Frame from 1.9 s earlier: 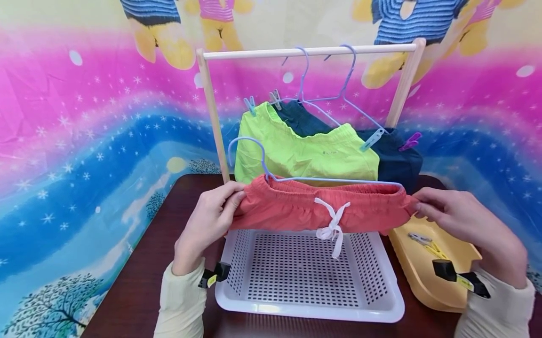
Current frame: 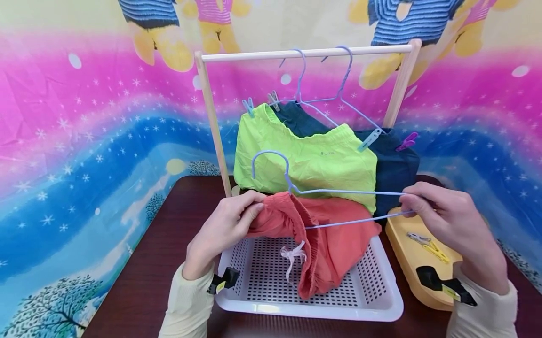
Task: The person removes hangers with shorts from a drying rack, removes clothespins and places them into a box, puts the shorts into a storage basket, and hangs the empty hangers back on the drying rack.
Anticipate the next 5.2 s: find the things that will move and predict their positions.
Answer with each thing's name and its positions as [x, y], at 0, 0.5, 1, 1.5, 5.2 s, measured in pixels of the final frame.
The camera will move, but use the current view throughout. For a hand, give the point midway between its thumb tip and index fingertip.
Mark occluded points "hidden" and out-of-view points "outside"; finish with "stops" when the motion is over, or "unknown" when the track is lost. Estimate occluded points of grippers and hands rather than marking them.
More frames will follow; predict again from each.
coral red shorts: [317, 233] [318, 234] [317, 235] [317, 236] [302, 240]
lavender wire hanger: [300, 202] [316, 202] [337, 196] [349, 192] hidden
left hand: [269, 208] [270, 214] [267, 214] [266, 216] [216, 134]
right hand: [405, 202] [437, 193] [467, 186] [481, 183] unknown

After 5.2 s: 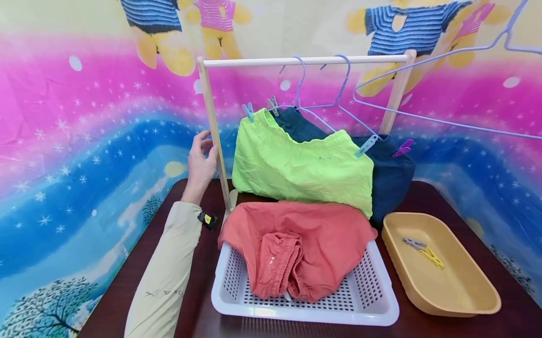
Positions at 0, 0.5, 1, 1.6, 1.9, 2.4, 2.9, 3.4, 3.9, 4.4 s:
lavender wire hanger: hidden hidden [412, 102] [398, 108] [403, 94] [398, 99] [395, 114] [393, 116] [387, 117] [384, 116]
left hand: [216, 137] [216, 137] [216, 137] [217, 137] [217, 137] [216, 137] [216, 137] [215, 138] [210, 148] [220, 161]

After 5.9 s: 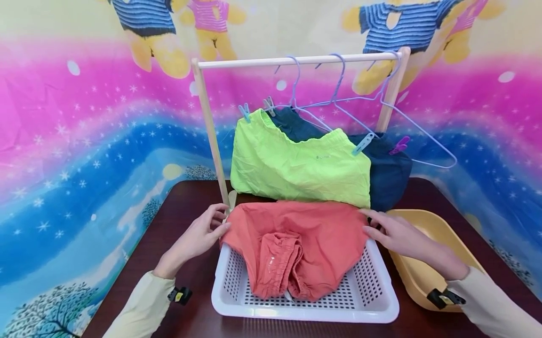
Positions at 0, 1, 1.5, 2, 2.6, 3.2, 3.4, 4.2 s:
coral red shorts: [297, 244] [298, 244] [298, 239] [299, 233] [304, 242] [303, 264] [301, 263] [293, 255]
left hand: [231, 218] [233, 229] [236, 216] [234, 208] [225, 225] [252, 261] [261, 252] [255, 207]
right hand: [364, 222] [370, 229] [373, 219] [386, 206] [407, 212] [374, 232] [364, 232] [333, 224]

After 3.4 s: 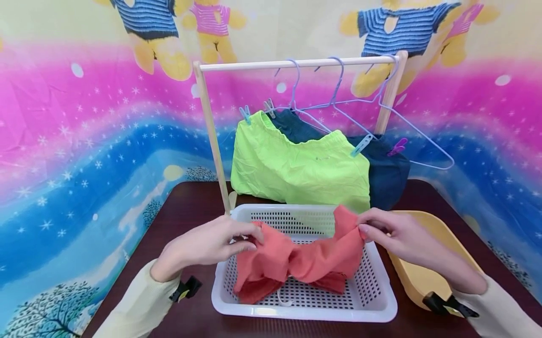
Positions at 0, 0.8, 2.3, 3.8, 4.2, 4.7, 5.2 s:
coral red shorts: [300, 262] [292, 255] stops
light blue clothespin: [362, 146] [362, 146] [362, 146] [362, 146] [362, 146] [361, 145] [374, 132]
light blue clothespin: [246, 115] [246, 115] [246, 115] [246, 115] [246, 115] [245, 117] [245, 128]
left hand: [260, 251] [255, 207] [208, 151] [215, 140] stops
right hand: [362, 231] [331, 224] [375, 161] [364, 157] [360, 158] [362, 162] [373, 150]

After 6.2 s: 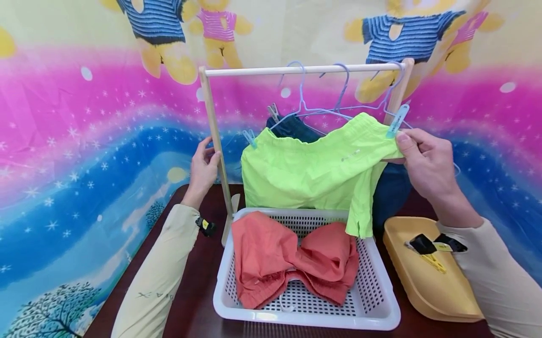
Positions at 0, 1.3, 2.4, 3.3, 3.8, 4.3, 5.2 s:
lime green shorts: [317, 169] [316, 177] [309, 191] [295, 205] [304, 203] [303, 218] [313, 233]
lavender wire hanger: [303, 120] [297, 127] [285, 145] [277, 162] [293, 171] [303, 183] [323, 206]
light blue clothespin: [397, 122] [412, 128] [396, 144] [379, 163] [398, 155] [391, 187] [407, 231]
light blue clothespin: [251, 139] [235, 148] [224, 165] [211, 177] [219, 190] [219, 191] [231, 205]
left hand: [219, 143] [219, 143] [211, 165] [217, 189] [225, 203] [222, 207] [227, 222]
right hand: [398, 133] [416, 138] [397, 155] [381, 175] [396, 168] [394, 202] [404, 237]

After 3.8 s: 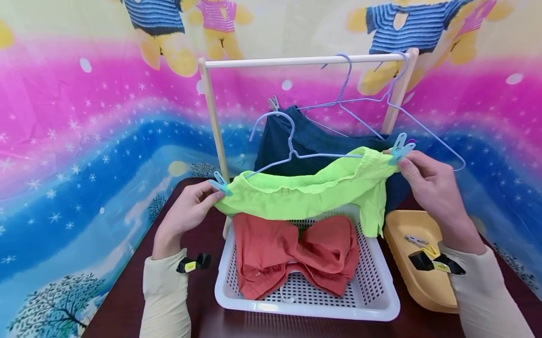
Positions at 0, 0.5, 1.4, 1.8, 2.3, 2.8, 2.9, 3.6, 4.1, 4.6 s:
lime green shorts: [305, 197] [303, 211] [314, 227] [312, 227] [307, 228] stops
lavender wire hanger: [294, 165] [304, 177] [324, 200] [318, 198] [315, 197] [313, 191] stops
light blue clothespin: [401, 149] [393, 181] [408, 225] [404, 226] [397, 228] [393, 226] [394, 223] [388, 216] [399, 217] [408, 220]
light blue clothespin: [220, 184] [220, 185] [233, 198] [232, 196] [231, 191] stops
left hand: [226, 197] [223, 201] [228, 216] [227, 212] [227, 208] [228, 205] stops
right hand: [398, 162] [395, 197] [405, 231] [408, 230] [403, 229] [400, 226] [401, 224] [401, 222] [408, 221] [417, 224]

